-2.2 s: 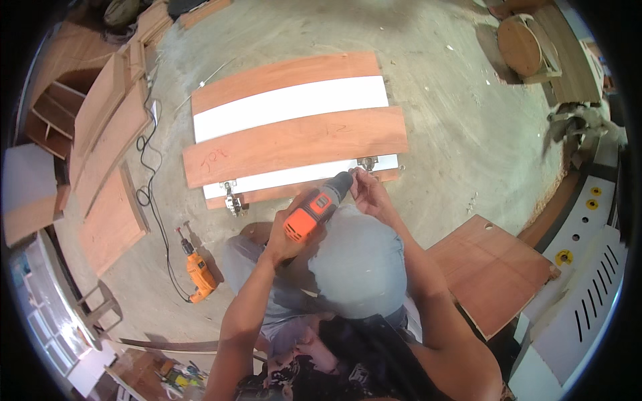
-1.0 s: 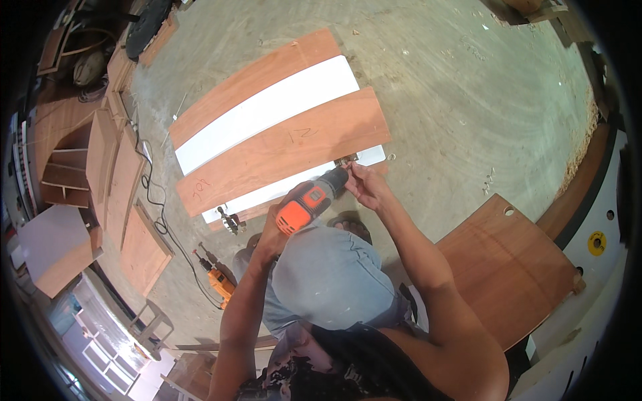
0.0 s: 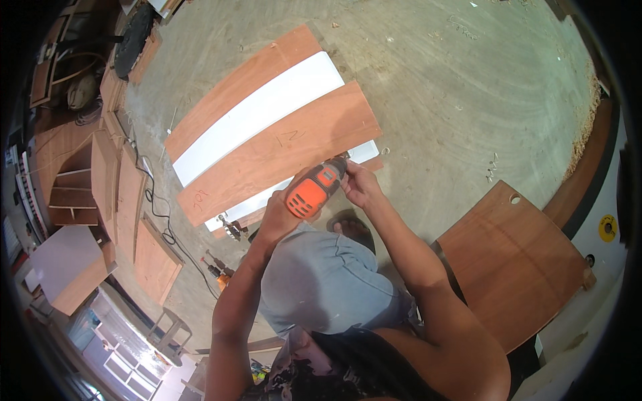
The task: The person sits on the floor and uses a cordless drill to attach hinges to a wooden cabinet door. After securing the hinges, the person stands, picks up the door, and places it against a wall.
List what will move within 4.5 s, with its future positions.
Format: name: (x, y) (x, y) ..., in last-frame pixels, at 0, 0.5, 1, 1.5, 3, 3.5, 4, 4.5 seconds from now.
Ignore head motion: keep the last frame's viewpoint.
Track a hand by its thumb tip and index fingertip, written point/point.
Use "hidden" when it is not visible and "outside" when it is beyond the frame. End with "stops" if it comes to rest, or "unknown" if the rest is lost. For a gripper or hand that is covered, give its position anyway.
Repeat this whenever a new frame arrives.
orange and black cordless drill: (315, 187) (328, 192) (361, 172) (350, 130) (266, 332) stops
long plywood plank with red markings: (279, 149) (279, 149) (279, 149) (279, 149) (83, 243) (118, 326) outside outside
left hand: (320, 212)/(313, 173) (336, 209)/(329, 176) (331, 203)/(326, 175) (333, 198)/(320, 169) (226, 340)/(214, 334) (202, 319)/(190, 306) (204, 290)/(198, 276) (206, 271)/(201, 255)
right hand: (347, 159)/(339, 159) (327, 181)/(328, 175) (317, 175)/(320, 178) (316, 145)/(309, 141) unknown

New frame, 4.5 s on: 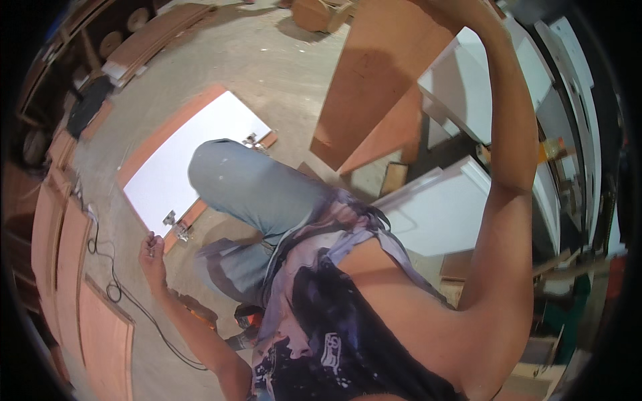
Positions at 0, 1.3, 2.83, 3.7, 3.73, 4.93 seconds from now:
long plywood plank with red markings: (379, 70) (471, 212) hidden hidden hidden hidden
white cabinet door with two hinges: (187, 160) (187, 160) (198, 163) (167, 120) (160, 118) hidden
left hand: (162, 237)/(156, 231) (192, 142)/(189, 135) (172, 224)/(162, 241) (132, 209)/(136, 225) (123, 216)/(128, 231) unknown
right hand: outside (532, 187)/(535, 185) (263, 125)/(271, 124) (194, 40)/(201, 39) (184, 37)/(192, 37) unknown

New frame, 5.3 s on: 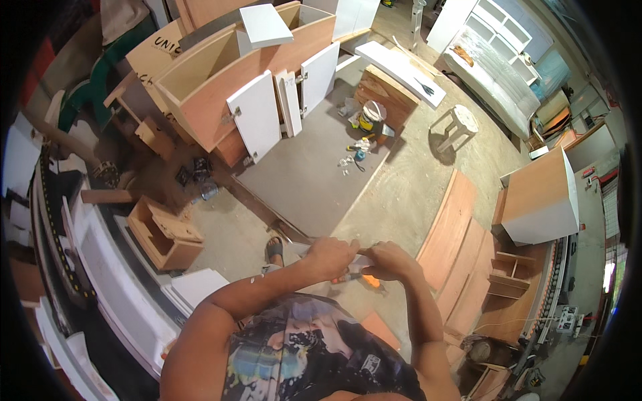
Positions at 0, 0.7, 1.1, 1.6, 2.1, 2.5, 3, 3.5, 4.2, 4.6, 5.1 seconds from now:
white cabinet door with two hinges: (353, 265) (272, 128) (260, 112) (259, 120) (257, 125) (259, 118) stops
left hand: (348, 271)/(350, 249) (259, 119)/(260, 112) (261, 109)/(260, 105) (258, 113)/(254, 109) (254, 113)/(250, 110) (251, 105)/(252, 99) (260, 106)/(260, 97) (330, 111)/(327, 112) (357, 117)/(348, 117) (452, 138)/(444, 138) (450, 124)/(441, 124)
right hand: (369, 270)/(358, 255) (330, 148)/(334, 143) (365, 230)/(366, 234) (377, 179)/(376, 186) (348, 169)/(347, 175) (341, 153)/(340, 160) (344, 154)/(343, 162) (368, 193)/(363, 200) (386, 236)/(384, 236) (458, 216)/(455, 217) (489, 195)/(489, 195)

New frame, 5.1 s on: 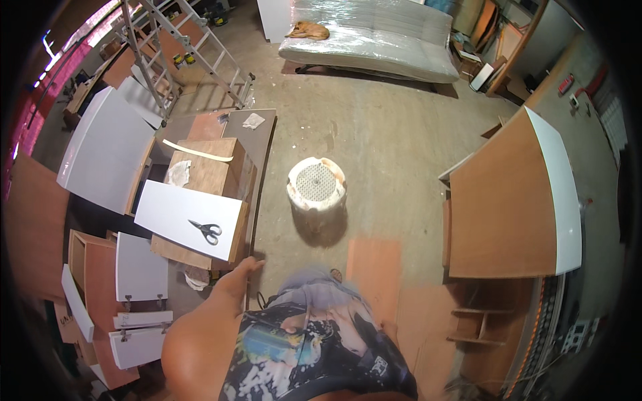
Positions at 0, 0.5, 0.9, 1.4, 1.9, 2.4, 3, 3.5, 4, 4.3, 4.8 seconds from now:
left hand: (269, 261)/(260, 264) (319, 189)/(310, 197) (351, 86)/(347, 91) (297, 110)/(298, 117) (262, 66)/(263, 71) (244, 46)/(244, 50) (215, 38)/(214, 41) outside/(251, 2) outside outside/(285, 2) (284, 1)/(284, 3)
right hand: (383, 321)/(381, 325) (429, 187)/(427, 191) (425, 163)/(425, 168) (372, 73)/(374, 76) (327, 44)/(330, 47) (290, 32)/(293, 35) (259, 15)/(260, 17) (254, 2)/(255, 5) outside outside outside

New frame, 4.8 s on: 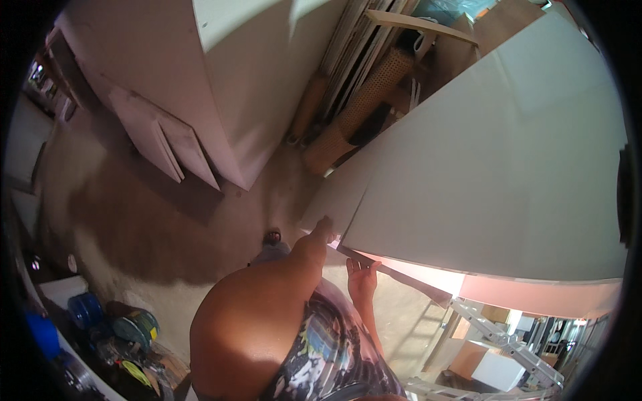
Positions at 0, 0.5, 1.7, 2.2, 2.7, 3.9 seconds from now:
large white open cabinet box: (492, 190) (492, 200) (496, 202) (491, 210) (493, 220) (518, 180)
left hand: (325, 216)/(330, 219) (322, 220)/(326, 223) (325, 227)/(332, 231) (326, 234)/(334, 238) (336, 183)/(332, 182) (468, 111)/(487, 107)
right hand: (383, 263)/(370, 251) (380, 250)/(373, 237) (385, 259)/(378, 246) (385, 271)/(378, 258) (377, 286)/(369, 274) (359, 355)/(366, 351)

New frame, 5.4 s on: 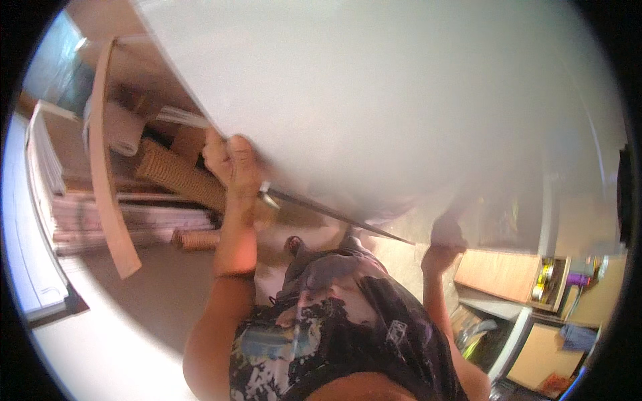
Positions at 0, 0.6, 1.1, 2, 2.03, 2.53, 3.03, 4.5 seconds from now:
large white open cabinet box: (391, 110) (370, 118) (390, 114) (428, 64) (428, 64) (428, 64) (422, 41) (437, 94)
left hand: (239, 139)/(239, 108) (266, 158)/(252, 133) (347, 218)/(315, 205) (427, 234)/(411, 237) (437, 227)/(419, 231) (502, 100)/(494, 88) (501, 69)/(496, 56) (484, 61)/(478, 57)
right hand: (462, 248)/(452, 233) (405, 227)/(395, 227) (398, 229)/(391, 230) (454, 207)/(452, 212) (457, 202)/(456, 207) (469, 106)/(459, 108) (446, 84)/(437, 86) (408, 52)/(391, 55)

